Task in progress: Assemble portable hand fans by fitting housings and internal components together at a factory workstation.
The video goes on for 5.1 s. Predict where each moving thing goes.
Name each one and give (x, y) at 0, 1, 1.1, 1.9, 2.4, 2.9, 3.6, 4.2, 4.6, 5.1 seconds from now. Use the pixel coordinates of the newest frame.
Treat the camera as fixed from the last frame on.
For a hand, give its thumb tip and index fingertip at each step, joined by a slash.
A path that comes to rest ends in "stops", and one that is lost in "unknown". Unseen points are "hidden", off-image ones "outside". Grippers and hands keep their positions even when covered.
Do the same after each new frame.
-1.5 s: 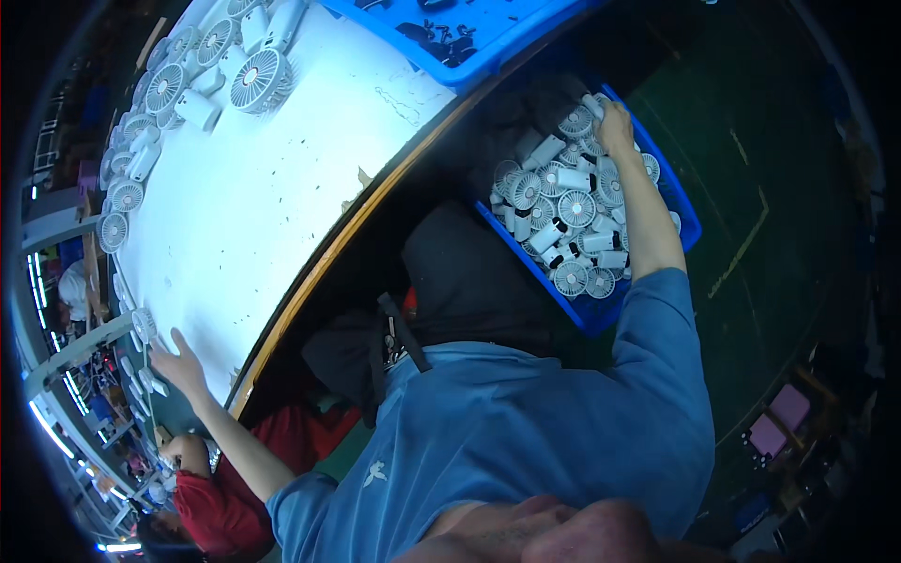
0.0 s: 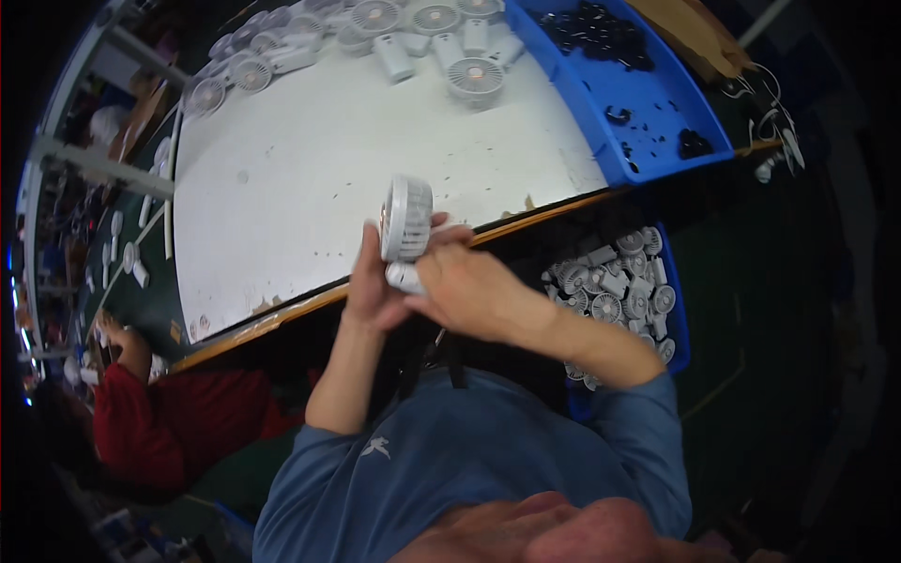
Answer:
white handheld fan: (405, 242) (461, 260) (467, 267) (571, 275) hidden hidden hidden hidden hidden hidden
white handheld fan: (484, 70) (484, 70) (484, 70) (484, 70) (484, 70) (480, 85) (465, 271) (401, 214) (388, 212) (422, 254)
black plastic cover: hidden (483, 261) (475, 261) (557, 302) hidden hidden hidden hidden hidden hidden
black plastic cover: hidden hidden hidden hidden hidden hidden hidden hidden (457, 235) (423, 247)
left hand: (375, 229)/(449, 221) (486, 311)/(492, 290) (481, 305)/(495, 292) (582, 312)/(552, 209) (467, 83)/(410, 49) (478, 112)/(443, 71) (441, 271)/(505, 238) (458, 272)/(455, 247) (449, 245)/(435, 215) (440, 287)/(464, 277)
right hand: (421, 296)/(422, 272) (499, 280)/(495, 253) (496, 281)/(491, 253) (539, 313)/(556, 275) (592, 227)/(600, 222) (544, 292)/(550, 264) (479, 330)/(485, 295) (590, 72)/(585, 66) (472, 241)/(462, 220) (444, 260)/(432, 235)

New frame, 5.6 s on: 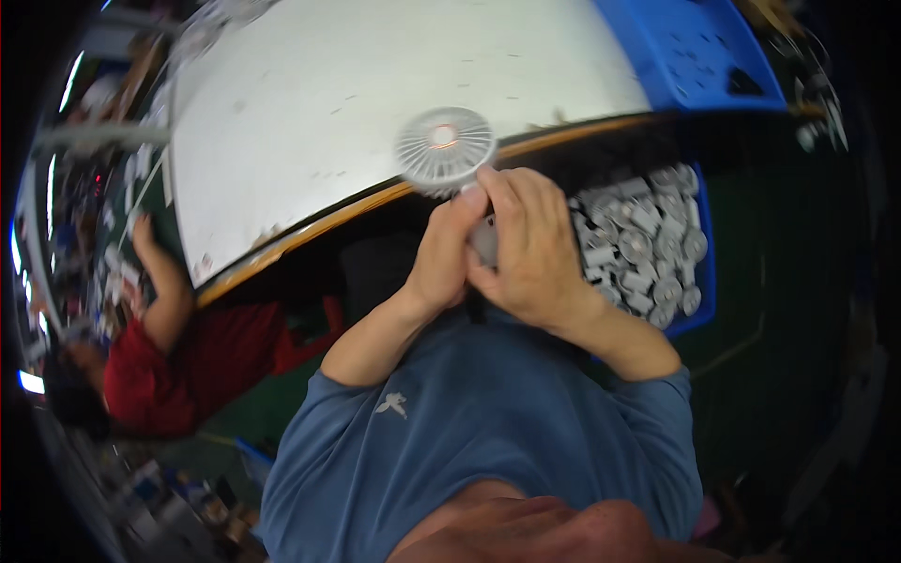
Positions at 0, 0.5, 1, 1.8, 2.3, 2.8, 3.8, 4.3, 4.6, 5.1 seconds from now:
white handheld fan: (458, 176) (626, 184) hidden hidden hidden hidden hidden hidden hidden hidden
white handheld fan: outside outside outside outside (458, 81) (419, 109) (490, 191) (512, 200) (593, 196) hidden
left hand: (482, 201)/(505, 168) outside outside outside (426, 153)/(388, 98) (460, 171)/(476, 133) (489, 232)/(498, 210) (476, 209)/(515, 193) (553, 254)/(542, 145) (378, 61)/(360, 29)
right hand: (475, 241)/(488, 172) (617, 190)/(634, 182) (569, 223)/(573, 209) (531, 222)/(527, 196) (447, 155)/(449, 139) (605, 6)/(601, 8) (505, 227)/(509, 199) (491, 265)/(504, 203) (577, 228)/(591, 208) (577, 213)/(584, 204)

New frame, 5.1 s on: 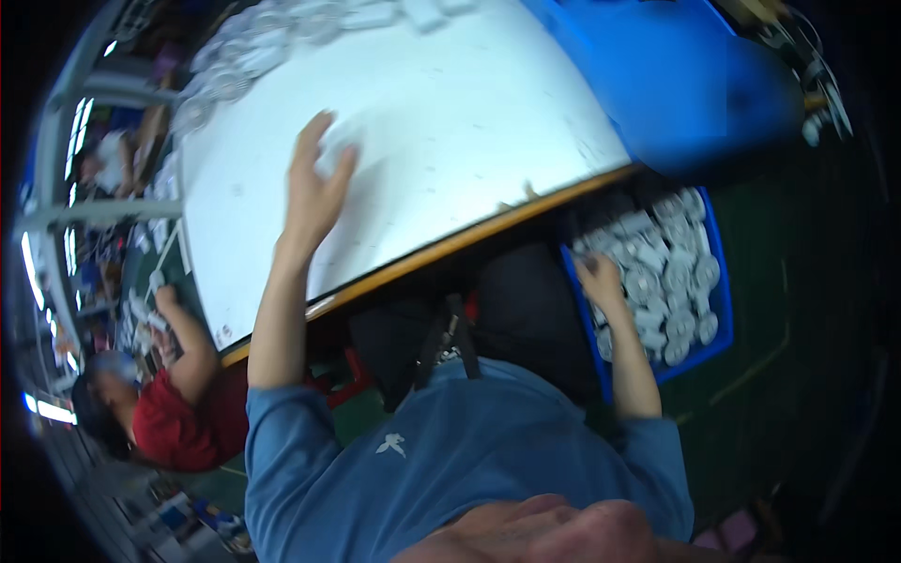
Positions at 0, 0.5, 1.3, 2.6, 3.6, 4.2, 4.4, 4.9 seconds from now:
white handheld fan: (345, 20) (333, 23) (352, 182) (351, 200) (388, 213) (413, 258) (426, 265) (442, 272)
black plastic cover: hidden hidden hidden (593, 3) (469, 228) (416, 278) (419, 288) hidden
left hand: (349, 149)/(328, 115) (390, 41)/(374, 20) (372, 260)/(316, 211) (423, 233)/(421, 199) (467, 246)/(455, 214) (385, 249)/(460, 240) (383, 259)/(465, 245) (462, 299)/(493, 264)
right hand: (577, 262)/(585, 251) (572, 273)/(573, 250) (374, 251)/(376, 222) outside/(595, 0) (468, 245)/(478, 227) (434, 301)/(410, 266) (437, 300)/(418, 271) (461, 335)/(473, 283)

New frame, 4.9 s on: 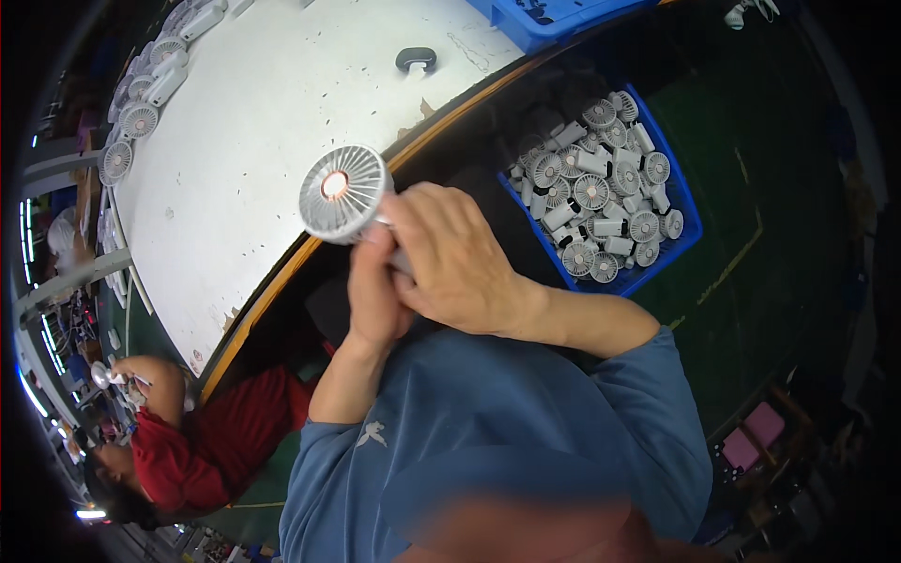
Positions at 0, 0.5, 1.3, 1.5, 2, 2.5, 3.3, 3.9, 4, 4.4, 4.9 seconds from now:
white handheld fan: (359, 207) (572, 117) hidden hidden hidden hidden hidden hidden hidden hidden hidden
white handheld fan: outside outside (304, 179) (316, 199) (251, 204) (362, 205) (458, 226) (505, 218) (550, 232) (606, 299) (593, 287)
black plastic cover: (415, 58) (415, 58) (415, 58) (415, 58) (372, 107) (429, 237) hidden hidden hidden hidden hidden
left hand: (381, 225)/(410, 186) (317, 39)/(277, 33) (279, 157)/(288, 130) (259, 181)/(321, 150) (311, 227)/(297, 195) (420, 248)/(406, 218) (421, 237)/(466, 222) (501, 238)/(517, 240) (552, 270)/(551, 226) (548, 259)/(532, 204) (443, 255)/(428, 206)
right hand: (395, 266)/(387, 204) (568, 141)/(581, 126) (360, 238)/(364, 196) (338, 258)/(350, 223) (387, 124)/(386, 114) (438, 257)/(437, 235) (475, 271)/(480, 237) (505, 271)/(530, 229) (519, 274)/(543, 238) (594, 294)/(586, 297) (588, 281)/(578, 290)

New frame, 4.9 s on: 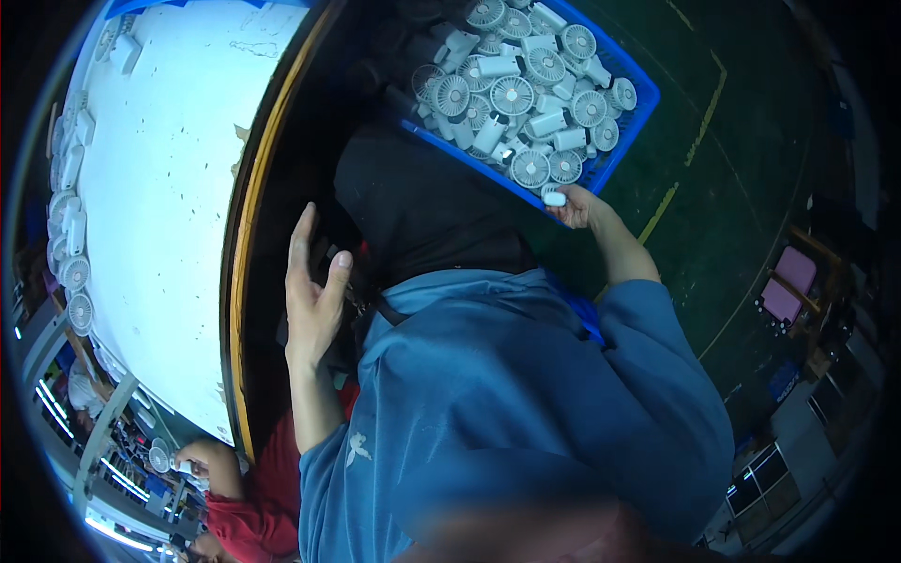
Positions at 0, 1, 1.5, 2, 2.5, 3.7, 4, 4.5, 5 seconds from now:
white handheld fan: (118, 48) (118, 48) (91, 134) (158, 282) (139, 306) (203, 312) (540, 122) (543, 160) (541, 158)
white handheld fan: hidden hidden (135, 343) (135, 343) (135, 343) (135, 343) (135, 343) (135, 329) (204, 349)
left hand: (345, 255)/(313, 210) (130, 83)/(103, 106) (125, 145)/(136, 136) (150, 305)/(172, 221) (182, 293)/(181, 277) (237, 312)/(234, 255) (152, 353)/(126, 360) (150, 340)/(136, 345) (189, 369)/(181, 325)
right hand: (554, 187)/(546, 201) (444, 147)/(441, 141) (196, 172)/(193, 138) (214, 294)/(221, 243) unknown

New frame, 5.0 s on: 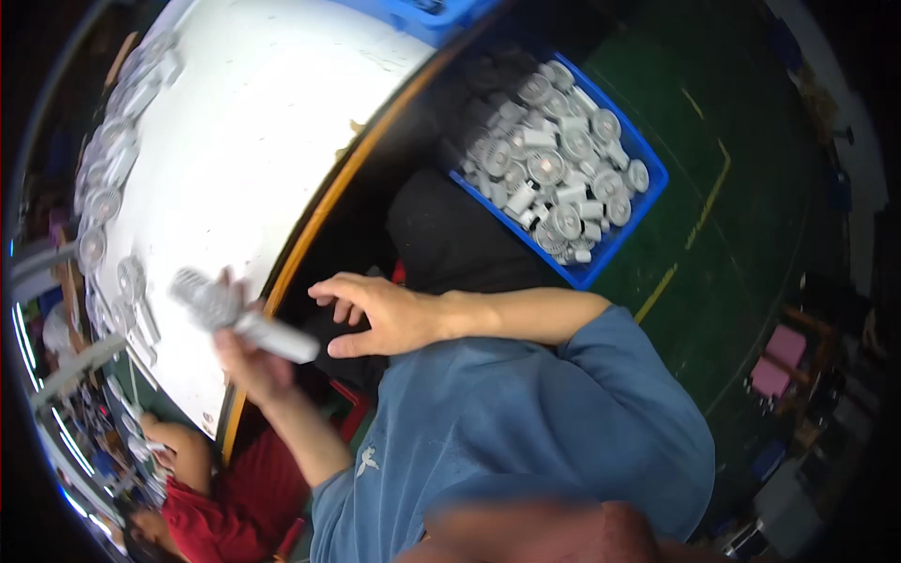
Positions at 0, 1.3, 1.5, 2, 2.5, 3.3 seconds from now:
white handheld fan: (237, 315) (205, 255) (243, 258) (346, 236) (511, 186) (637, 180)
black plastic cover: hidden (285, 217) (320, 228) (442, 212) (523, 207) hidden
left hand: (217, 327)/(217, 286) (282, 229)/(266, 204) (317, 247)/(302, 229) (305, 273)/(384, 241) (542, 264)/(496, 150) (159, 298)/(148, 310)
right hand: (336, 352)/(317, 295) (295, 233)/(305, 222) (328, 252)/(326, 231) (359, 258)/(340, 229) (502, 242)/(502, 218) (643, 194)/(647, 186)

